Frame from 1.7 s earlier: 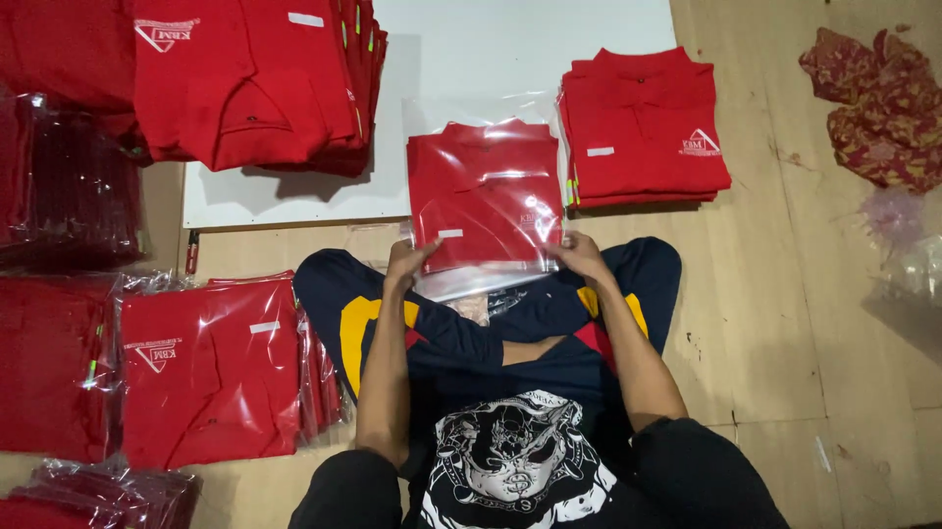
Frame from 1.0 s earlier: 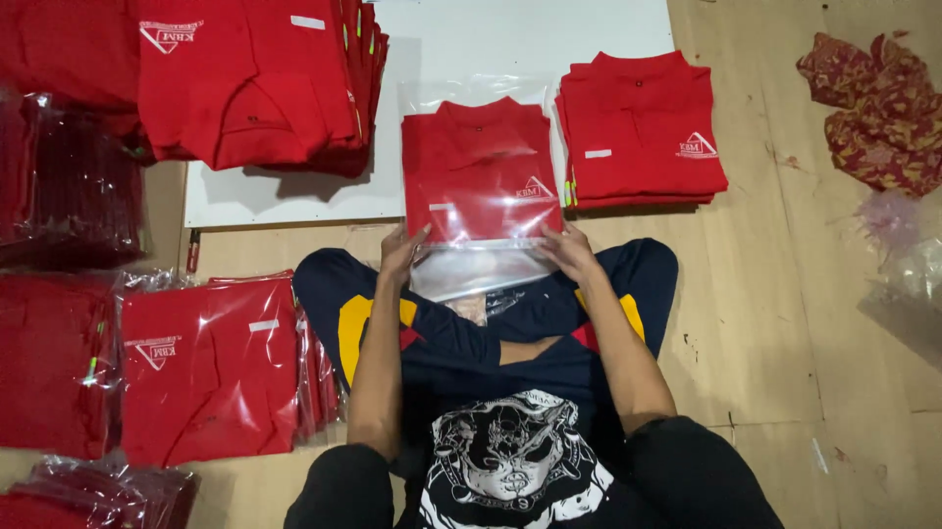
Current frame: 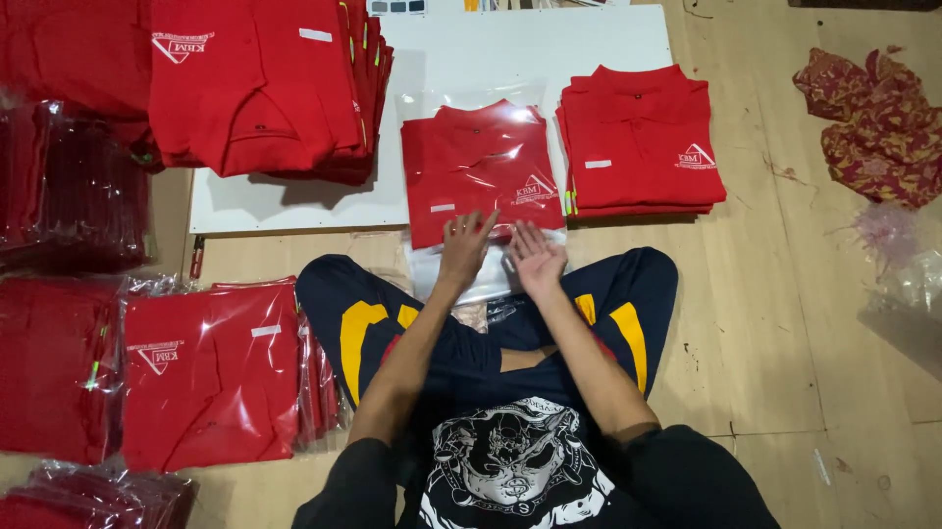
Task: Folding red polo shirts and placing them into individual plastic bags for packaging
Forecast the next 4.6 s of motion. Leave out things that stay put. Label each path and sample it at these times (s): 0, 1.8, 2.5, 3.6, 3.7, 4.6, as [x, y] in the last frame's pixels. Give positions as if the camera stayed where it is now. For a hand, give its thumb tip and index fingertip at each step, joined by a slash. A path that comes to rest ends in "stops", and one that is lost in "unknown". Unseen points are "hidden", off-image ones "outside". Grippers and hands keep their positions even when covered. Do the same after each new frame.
left hand: [485, 242]/[500, 211] [528, 236]/[549, 223] [462, 225]/[453, 207] [446, 226]/[434, 217] [471, 223]/[462, 210] [557, 254]/[560, 229]
right hand: [548, 239]/[532, 222] [531, 205]/[551, 230] [492, 202]/[517, 217] [481, 224]/[510, 220] [486, 225]/[507, 219] [492, 208]/[499, 210]

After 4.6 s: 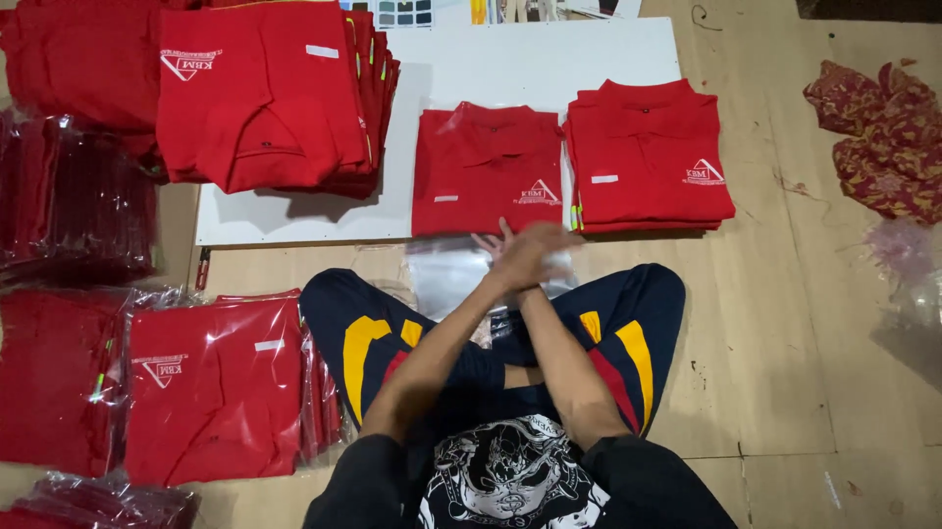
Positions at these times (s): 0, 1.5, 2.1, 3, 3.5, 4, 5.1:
red polo shirt in clear plastic bag: [487, 170] [489, 199] [488, 201] [489, 198] [492, 197] [493, 187] [489, 180]
left hand: [559, 264]/[562, 239] [524, 238]/[530, 231] [535, 281]/[532, 277] [509, 260]/[496, 226] [485, 233]/[465, 203] [445, 287]/[452, 291] [422, 248]/[419, 251]
right hand: [496, 216]/[503, 218] [510, 158]/[534, 148] [510, 160]/[540, 139] [493, 191]/[516, 164] [498, 190]/[518, 171] [477, 222]/[485, 199] [462, 235]/[467, 249]

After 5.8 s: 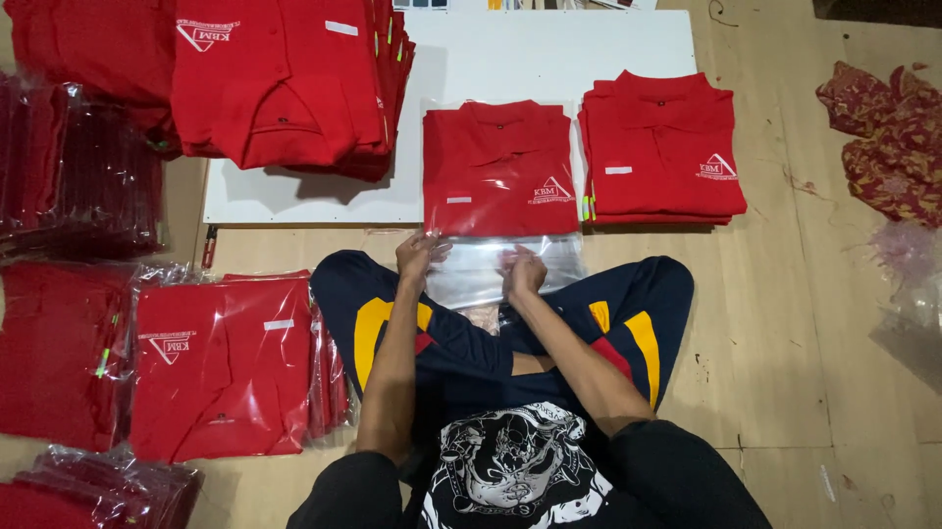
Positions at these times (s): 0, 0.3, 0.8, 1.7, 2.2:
red polo shirt in clear plastic bag: [499, 169] [501, 170] [496, 174] [522, 119] [480, 148]
left hand: [437, 229]/[429, 230] [438, 225]/[430, 227] [442, 228]/[437, 237] [419, 218]/[430, 222] [403, 219]/[421, 223]
right hand: [518, 245]/[516, 249] [507, 248]/[506, 248] [523, 221]/[517, 234] [510, 121]/[535, 111] [487, 241]/[475, 201]

